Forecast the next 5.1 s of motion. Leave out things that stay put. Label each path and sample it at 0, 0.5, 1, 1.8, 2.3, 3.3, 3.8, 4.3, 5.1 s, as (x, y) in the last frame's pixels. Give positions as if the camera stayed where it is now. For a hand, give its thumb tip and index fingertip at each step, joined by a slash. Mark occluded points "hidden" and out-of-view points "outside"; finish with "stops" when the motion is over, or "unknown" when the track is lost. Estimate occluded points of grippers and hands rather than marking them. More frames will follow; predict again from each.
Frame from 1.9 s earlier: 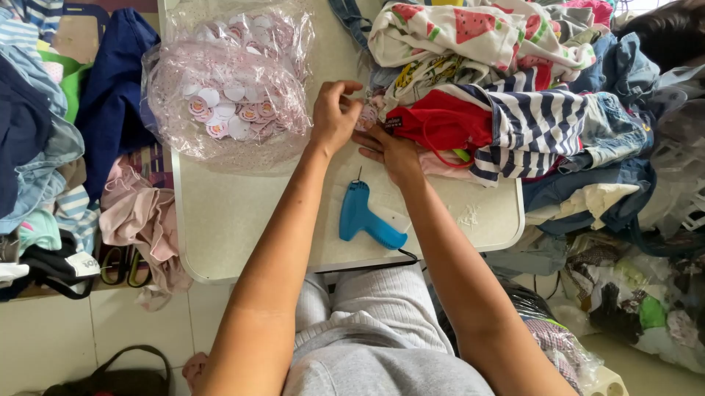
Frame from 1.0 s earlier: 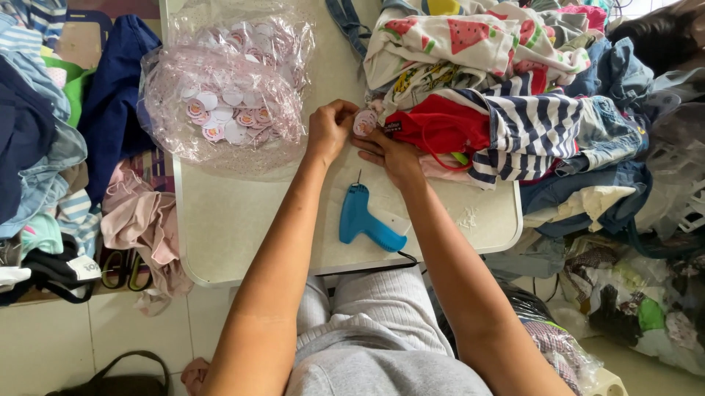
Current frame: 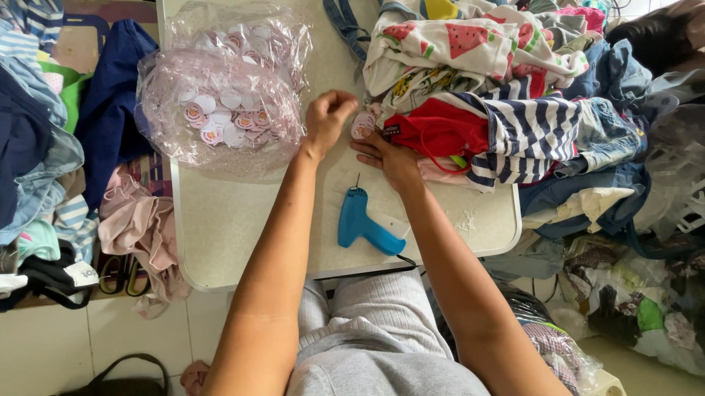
small stack of round pink-and-white paper tags: (362, 126) (363, 128) (365, 117) (357, 116) stops
left hand: (360, 104)/(360, 103) (347, 80)/(350, 79) (346, 105)/(351, 103) (358, 118)/(358, 114) (352, 116)/(350, 112) (357, 114)/(353, 110) (356, 118)/(354, 111) stops
right hand: (359, 124)/(362, 130) (366, 131)/(361, 129) (363, 120)/(360, 123) (356, 123)/(355, 126) (360, 148)/(358, 136) (368, 122)/(366, 104) (368, 117)/(364, 108) (367, 117)/(366, 111) (367, 118)/(364, 115)

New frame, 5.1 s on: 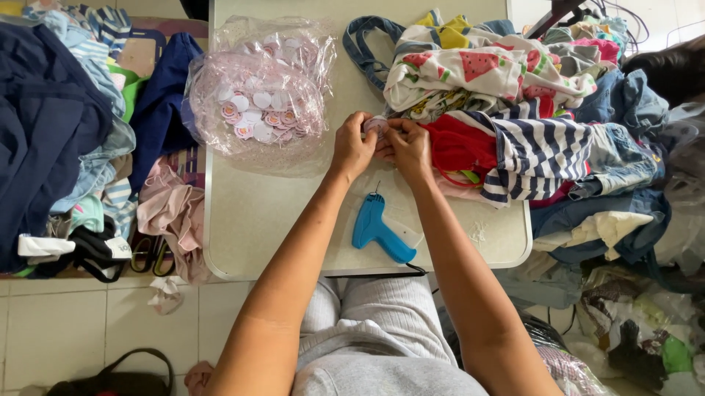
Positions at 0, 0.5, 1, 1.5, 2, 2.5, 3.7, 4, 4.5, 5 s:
right hand: (385, 126)/(382, 124) (384, 128)/(384, 126) (384, 128)/(383, 125) (389, 141)/(394, 120) (419, 162)/(419, 146) (433, 185)/(431, 171) (416, 204)/(413, 192) (423, 201)/(420, 189) (412, 176)/(422, 156) (406, 198)/(417, 174)

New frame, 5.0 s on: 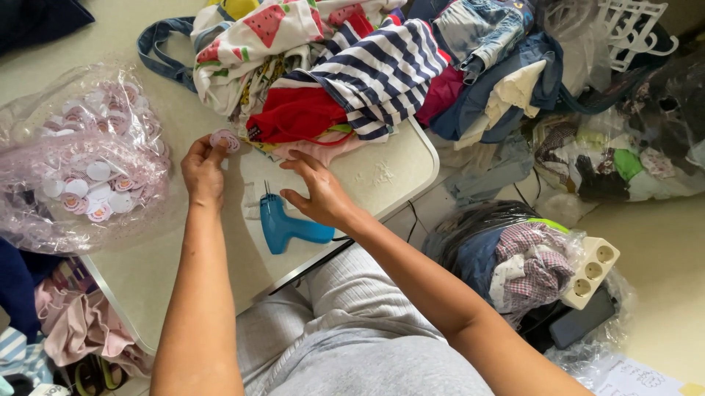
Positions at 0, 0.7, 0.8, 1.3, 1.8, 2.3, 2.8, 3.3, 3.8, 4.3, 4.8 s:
small stack of round pink-and-white paper tags: (225, 141) (232, 142) (235, 145) (244, 140) (226, 148) (241, 138) (238, 131) (236, 131) (236, 130) (228, 130) (236, 130)
red and navy-white striped garment: (345, 97) (345, 97) (345, 97) (345, 97) (345, 97) (339, 102) (332, 82) (330, 72) stops
left hand: (226, 138)/(220, 134) (231, 139)/(225, 134) (236, 142)/(229, 137) (239, 141)/(237, 134) (252, 135)/(248, 129) (241, 137)/(237, 132) (237, 132)/(235, 128) (236, 131)/(234, 127) (235, 131)/(229, 126) (229, 129)/(223, 124) (226, 133)/(228, 131)
right hand: (284, 190)/(280, 162) (263, 228)/(253, 218) (247, 232)/(236, 223) (78, 332)/(72, 328) (200, 162)/(190, 161) (253, 161)/(230, 124) (259, 145)/(230, 111) (262, 140)/(236, 112) (300, 198)/(287, 170) (301, 236)/(292, 216) (307, 231)/(298, 212)

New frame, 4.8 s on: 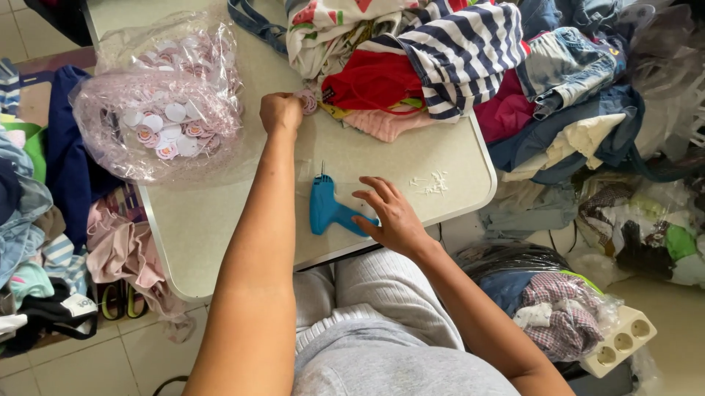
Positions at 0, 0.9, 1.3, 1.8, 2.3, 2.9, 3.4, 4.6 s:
small stack of round pink-and-white paper tags: (306, 102) (315, 99) (316, 97) (316, 99) (315, 97) (301, 88) (298, 88) (310, 98)
left hand: (297, 104)/(299, 102) (305, 104)/(305, 103) (305, 101)/(305, 106) (304, 102)/(299, 108) (308, 97)/(300, 93) (295, 87)/(290, 80) (289, 94)/(288, 90) (294, 88)/(301, 101)
right hand: (356, 216)/(353, 196) (332, 143)/(324, 120) (322, 142)/(311, 115) (319, 146)/(318, 130) (317, 147)/(319, 131) (336, 158)/(331, 139) (339, 160)/(332, 144) (312, 105)/(310, 107)

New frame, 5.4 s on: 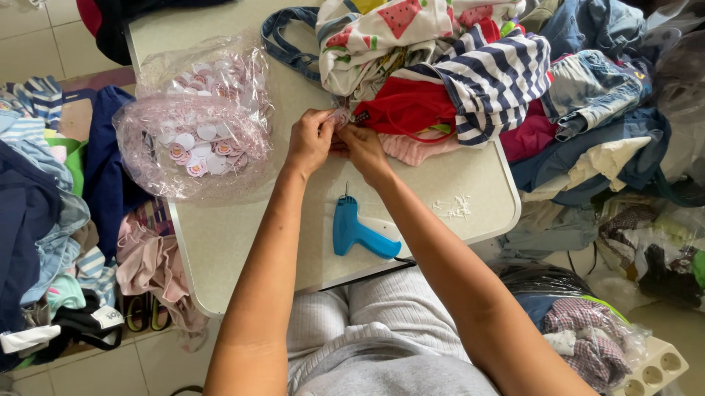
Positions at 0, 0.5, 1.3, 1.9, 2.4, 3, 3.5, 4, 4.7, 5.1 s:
left hand: (332, 117)/(338, 110) (328, 117)/(331, 110) (330, 118)/(333, 108) (330, 121)/(333, 112) (326, 121)/(324, 118) (328, 118)/(327, 115) (332, 114)/(331, 114) (329, 119)/(331, 113) (331, 120)/(333, 114) (324, 121)/(327, 117)
right hand: (333, 124)/(326, 134) (336, 135)/(328, 134) (340, 124)/(336, 107) (342, 119)/(336, 107) (340, 117)/(337, 110) (342, 131)/(335, 100) (331, 126)/(326, 102) (334, 123)/(329, 101) (336, 124)/(330, 102) (340, 135)/(341, 104)

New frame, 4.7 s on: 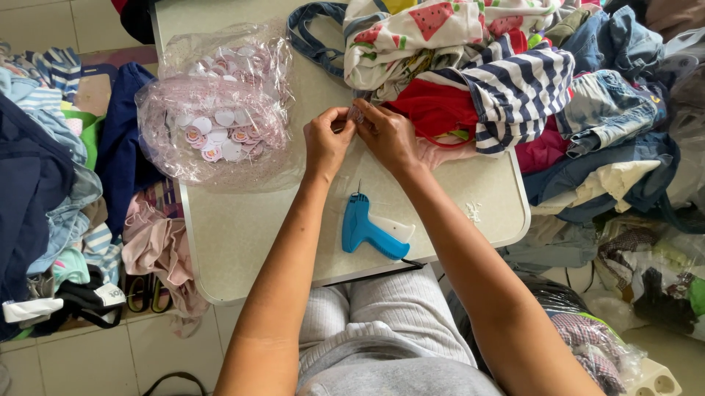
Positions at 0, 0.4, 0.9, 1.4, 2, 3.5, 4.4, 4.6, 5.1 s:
small stack of round pink-and-white paper tags: (357, 114) (357, 113) (353, 116) (351, 120) (348, 127) (330, 122) (349, 128) stops
blue tagging gun: (363, 229) (363, 229) (363, 229) (363, 229) (363, 229) (372, 213) (373, 212) (371, 211) (366, 209)
left hand: (353, 118)/(356, 112) (346, 118)/(349, 115) (345, 120)/(348, 115) (344, 120)/(349, 115) (346, 125)/(343, 124) (329, 126)/(325, 120) (349, 129)/(346, 125) stops
right hand: (357, 122)/(353, 99) (360, 133)/(364, 103) (354, 124)/(353, 102) (359, 120)/(355, 111) (367, 145)/(370, 120) (388, 228)/(385, 206) (378, 229)/(382, 201) (376, 230)/(381, 201) (372, 219)/(389, 185)

